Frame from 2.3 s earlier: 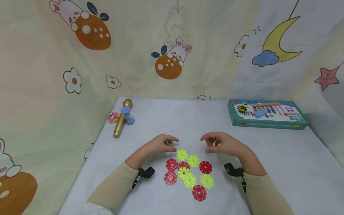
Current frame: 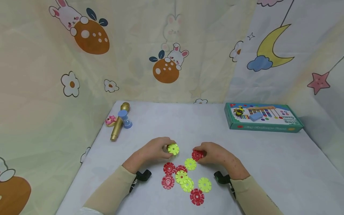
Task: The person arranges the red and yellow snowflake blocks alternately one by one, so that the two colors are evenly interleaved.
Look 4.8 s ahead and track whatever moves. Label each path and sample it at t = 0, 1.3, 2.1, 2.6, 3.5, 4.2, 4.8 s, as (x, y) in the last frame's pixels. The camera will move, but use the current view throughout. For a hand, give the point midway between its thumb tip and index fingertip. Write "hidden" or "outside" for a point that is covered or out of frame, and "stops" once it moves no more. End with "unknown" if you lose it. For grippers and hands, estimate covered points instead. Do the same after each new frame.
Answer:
yellow snowflake block: (173, 149) (137, 134) (135, 135) (135, 135) (135, 135) (138, 136) (138, 135)
red snowflake block: (197, 155) (199, 154) (155, 131) (143, 134) stops
left hand: (175, 151) (137, 135) (137, 135) (137, 135) (140, 135) (144, 135) (145, 135)
right hand: (197, 158) (197, 155) (154, 133) (144, 135) (147, 137) (154, 135) (183, 162)

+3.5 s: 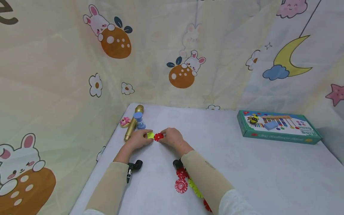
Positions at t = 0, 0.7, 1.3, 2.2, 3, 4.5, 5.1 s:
yellow snowflake block: (203, 170) (203, 170) (203, 170) (196, 158) (170, 136) stops
left hand: (154, 136) (159, 137) (159, 136) (158, 136) (158, 137) (168, 137) (168, 136)
right hand: (161, 138) (169, 137) (197, 165) (196, 156) (172, 135) (185, 146) (197, 176)

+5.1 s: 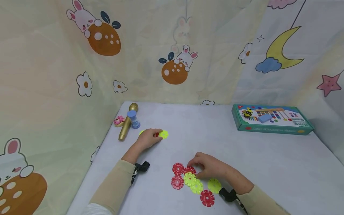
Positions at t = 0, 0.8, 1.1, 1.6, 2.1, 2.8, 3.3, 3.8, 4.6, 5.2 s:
red snowflake block: (190, 171) (189, 164) (184, 141) (173, 135) stops
yellow snowflake block: (190, 179) (190, 179) (190, 179) (190, 179) (190, 179) (190, 179) (190, 179) (186, 180) (187, 142) (183, 135)
left hand: (163, 134) (163, 134) (163, 134) (163, 134) (163, 134) (173, 135) stops
right hand: (192, 173) (193, 164) (184, 142) (175, 135) (176, 134) (177, 135) (186, 160) (185, 182) (187, 143) (185, 134)

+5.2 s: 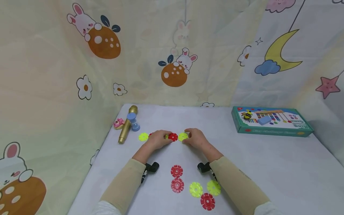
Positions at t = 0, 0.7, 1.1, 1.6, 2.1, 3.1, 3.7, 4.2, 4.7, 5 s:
red snowflake block: (177, 171) (177, 171) (177, 171) (177, 171) (182, 175) (193, 154) (193, 137) stops
left hand: (173, 137) (182, 138) (184, 138) (184, 138) (184, 138) (184, 138) (185, 138) (188, 138) (195, 139) (195, 139)
right hand: (185, 137) (187, 138) (187, 139) (178, 168) (181, 181) (195, 154) (195, 135) (196, 138) (198, 139) (208, 156)

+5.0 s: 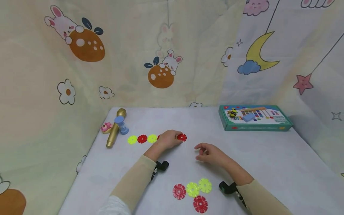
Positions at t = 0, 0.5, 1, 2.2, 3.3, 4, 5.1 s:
yellow snowflake block: (205, 185) (205, 185) (207, 187) (192, 139) stops
red snowflake block: (179, 192) (179, 192) (179, 192) (179, 192) (179, 192) (178, 190) (203, 136)
left hand: (184, 139) (184, 138) (183, 139) (183, 138) (192, 138) stops
right hand: (197, 155) (206, 185) (206, 185) (195, 138) (193, 152) (178, 195) (204, 135)

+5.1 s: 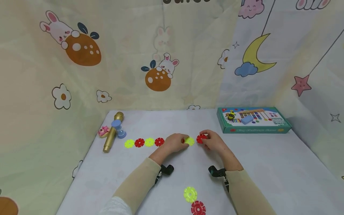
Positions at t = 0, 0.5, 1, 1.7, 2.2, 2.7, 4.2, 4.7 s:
yellow snowflake block: (190, 194) (190, 194) (190, 194) (190, 194) (189, 193) (191, 194) (210, 141) (209, 141)
left hand: (190, 142) (191, 142) (202, 142) (202, 141) (202, 142) (202, 142) (203, 142) (211, 142)
right hand: (202, 138) (204, 141) (204, 141) (195, 160) (187, 196) (189, 196) (215, 142) (214, 142)

